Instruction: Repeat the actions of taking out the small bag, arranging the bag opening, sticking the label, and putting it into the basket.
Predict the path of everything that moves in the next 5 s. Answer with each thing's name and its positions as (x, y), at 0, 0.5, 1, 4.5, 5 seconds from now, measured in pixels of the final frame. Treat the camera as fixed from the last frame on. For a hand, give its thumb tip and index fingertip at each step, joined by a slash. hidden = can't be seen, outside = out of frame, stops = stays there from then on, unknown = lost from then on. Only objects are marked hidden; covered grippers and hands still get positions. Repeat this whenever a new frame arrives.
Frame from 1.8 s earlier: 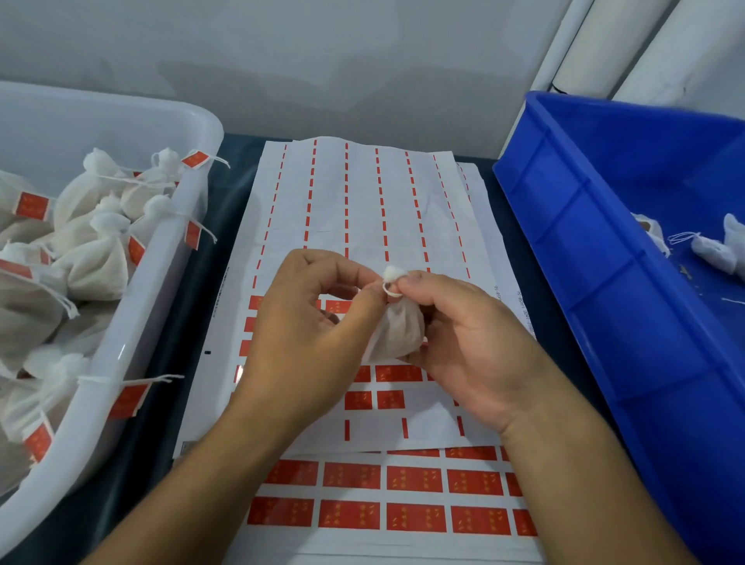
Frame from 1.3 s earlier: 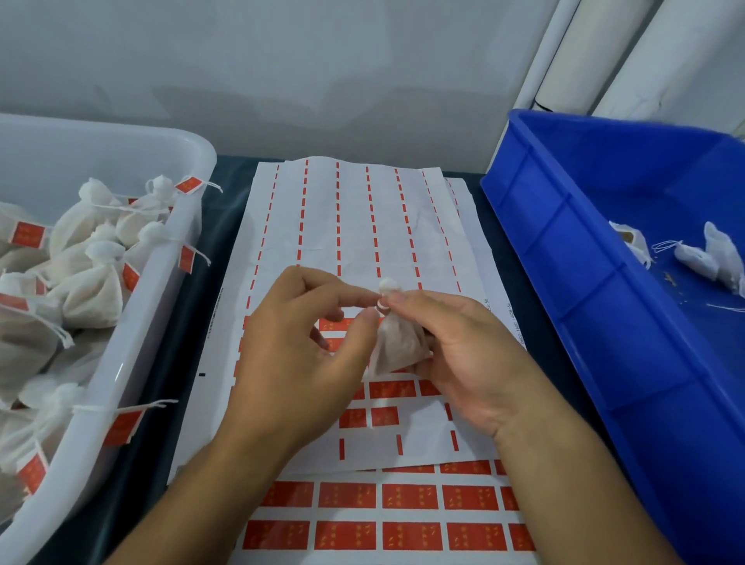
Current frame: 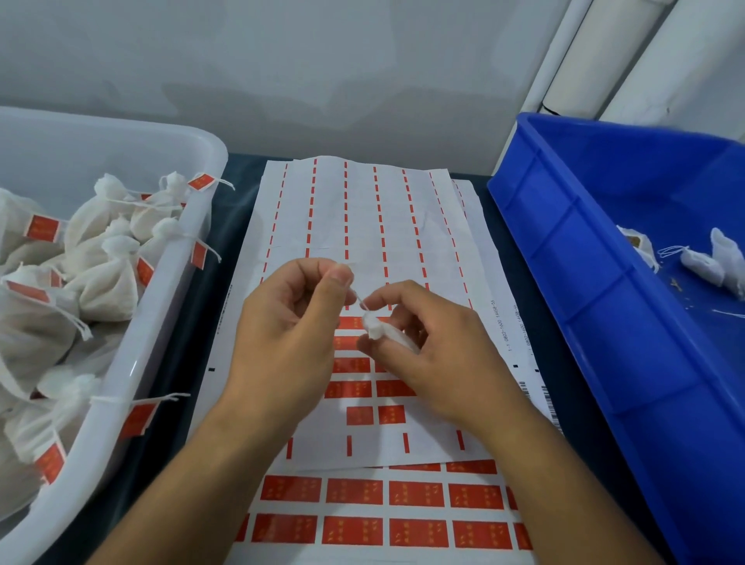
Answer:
small white drawstring bag: (390, 337) (342, 344) (315, 348) stops
red sticker label: (391, 414) (391, 414) (391, 414) (344, 393) (368, 362)
white sheet of red labels: (363, 285) (363, 285) (368, 303) (364, 322) (374, 311)
left hand: (334, 262)/(354, 280) (303, 244)/(322, 257) (305, 259)/(291, 234) (349, 377)/(345, 394) (373, 353)/(367, 359)
right hand: (352, 332)/(363, 300) (451, 313)/(468, 293) (504, 337)/(492, 363) (430, 436)/(420, 404) (480, 414)/(438, 414)

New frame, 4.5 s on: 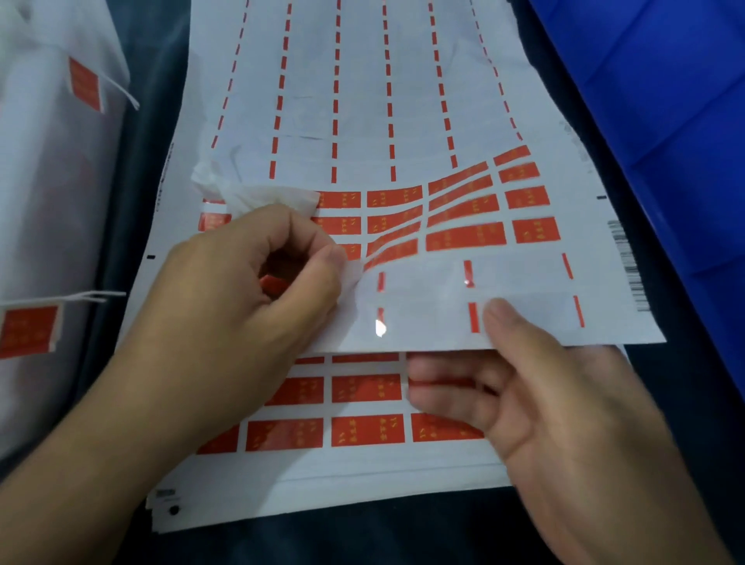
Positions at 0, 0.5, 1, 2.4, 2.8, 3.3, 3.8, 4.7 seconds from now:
small white drawstring bag: (265, 199) (277, 196) (290, 193) (307, 226) (306, 219) (354, 294) (362, 307) (360, 310)
red sticker label: (347, 277) (375, 228) (388, 151) (421, 129) (422, 124) (415, 118) (374, 181) (367, 187)
white sheet of red labels: (363, 157) (385, 103) stops
left hand: (350, 246)/(347, 274) (383, 199)/(374, 217) (378, 98)/(372, 123) (286, 141)/(276, 127) (273, 76)/(306, 40) (383, 164)/(379, 138) (391, 204)/(422, 128) (408, 183)/(385, 19)
right hand: (478, 315)/(452, 279) (626, 252)/(505, 277) (402, 109)/(399, 118) (456, 116)/(454, 111) (461, 109)/(456, 103) (457, 112)/(436, 88) (401, 166)/(439, 162) (396, 165)/(383, 157)

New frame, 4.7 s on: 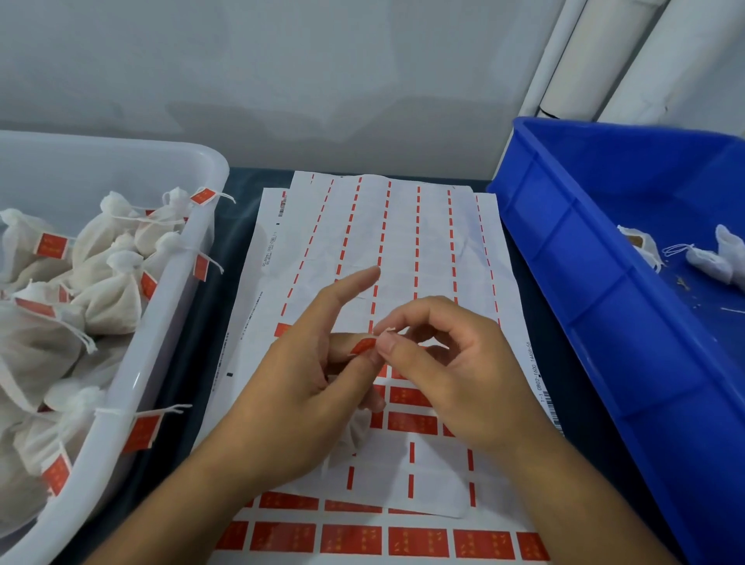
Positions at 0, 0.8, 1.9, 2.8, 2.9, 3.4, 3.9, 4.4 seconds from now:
small white drawstring bag: (353, 431) (362, 360) (331, 355) (311, 235) (198, 207) (5, 273) stops
red sticker label: (364, 345) (397, 304) (382, 316) (271, 161) (153, 89) (16, 261) stops
left hand: (387, 351)/(379, 265) (402, 365)/(393, 282) (376, 322)/(377, 329) (346, 309)/(288, 246) (338, 311)/(290, 252) unknown
right hand: (382, 336)/(375, 329) (416, 297)/(431, 278) (395, 314)/(386, 289) (254, 113)/(246, 136) (144, 42)/(136, 68) (48, 182)/(45, 172) unknown

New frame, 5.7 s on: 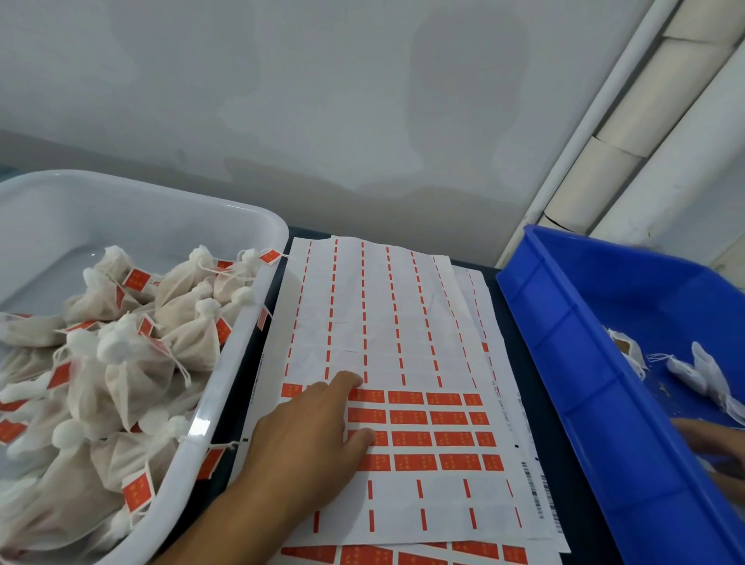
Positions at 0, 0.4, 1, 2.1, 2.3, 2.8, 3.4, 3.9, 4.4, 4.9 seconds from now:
small white drawstring bag: (707, 465) hidden hidden (379, 403) (384, 407) (398, 409) (391, 388) (371, 368) (390, 393) (402, 429)

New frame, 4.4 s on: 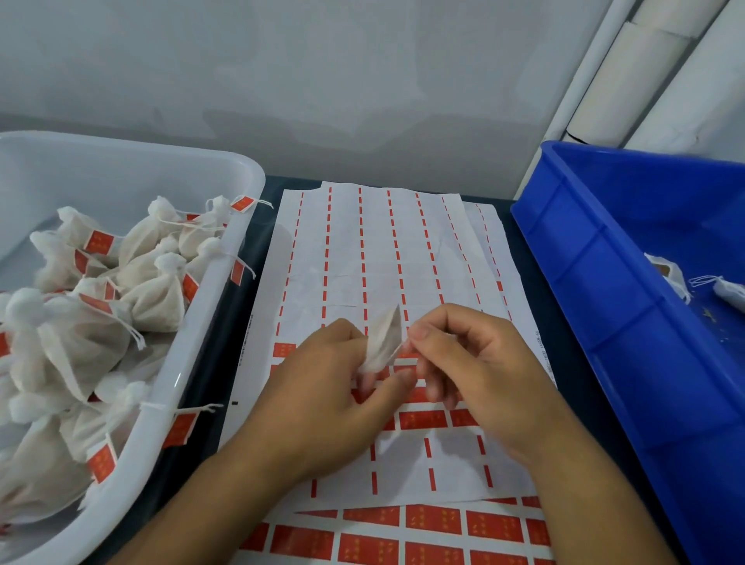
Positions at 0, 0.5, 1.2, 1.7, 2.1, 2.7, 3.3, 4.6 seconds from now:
small white drawstring bag: (383, 341) (398, 379) (370, 358) (391, 350) (383, 392) (391, 387) (387, 376) (411, 360)
left hand: (420, 368)/(386, 393) (377, 347)/(396, 387) (375, 321)/(373, 362) (410, 342)/(421, 375) (418, 370)/(419, 397) (373, 360)/(379, 400) (360, 314)/(384, 380) (420, 339)/(425, 352)
right hand: (409, 328)/(403, 355) (397, 347)/(381, 326) (379, 358)/(387, 355) (408, 343)/(399, 340) (391, 364)/(390, 366) (396, 365)/(397, 352) (388, 391)/(365, 351) (425, 320)/(399, 311)

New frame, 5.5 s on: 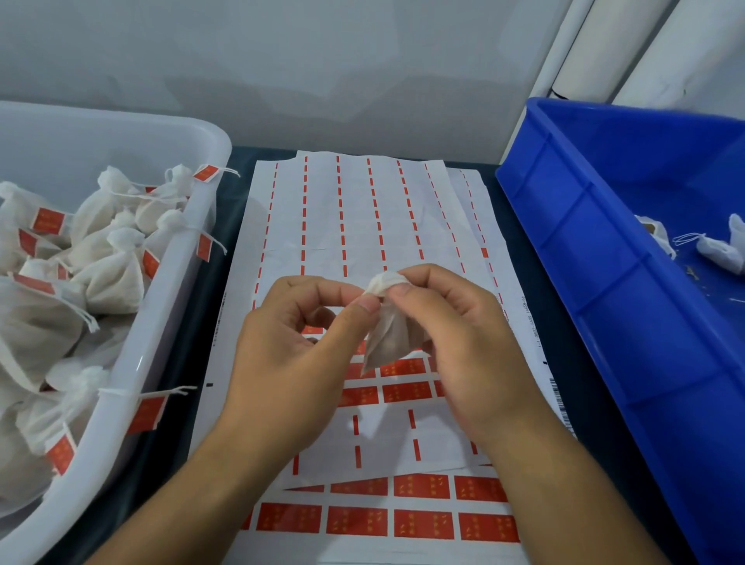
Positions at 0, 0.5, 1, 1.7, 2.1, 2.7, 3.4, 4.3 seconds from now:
small white drawstring bag: (390, 324) (401, 342) (400, 335) (375, 334) (364, 327) (363, 329) (340, 352) (326, 331)
left hand: (369, 292)/(376, 304) (377, 290)/(382, 315) (383, 314)/(375, 300) (367, 303)/(359, 309) (333, 289)/(349, 303) (338, 296)/(328, 286) (317, 273)/(300, 271) (312, 264)/(294, 261)
right hand: (393, 284)/(368, 302) (395, 284)/(345, 302) (393, 278)/(362, 306) (369, 299)/(356, 312) (369, 300)/(362, 303) (370, 297)/(380, 306) (332, 330)/(343, 293) (422, 274)/(429, 257)

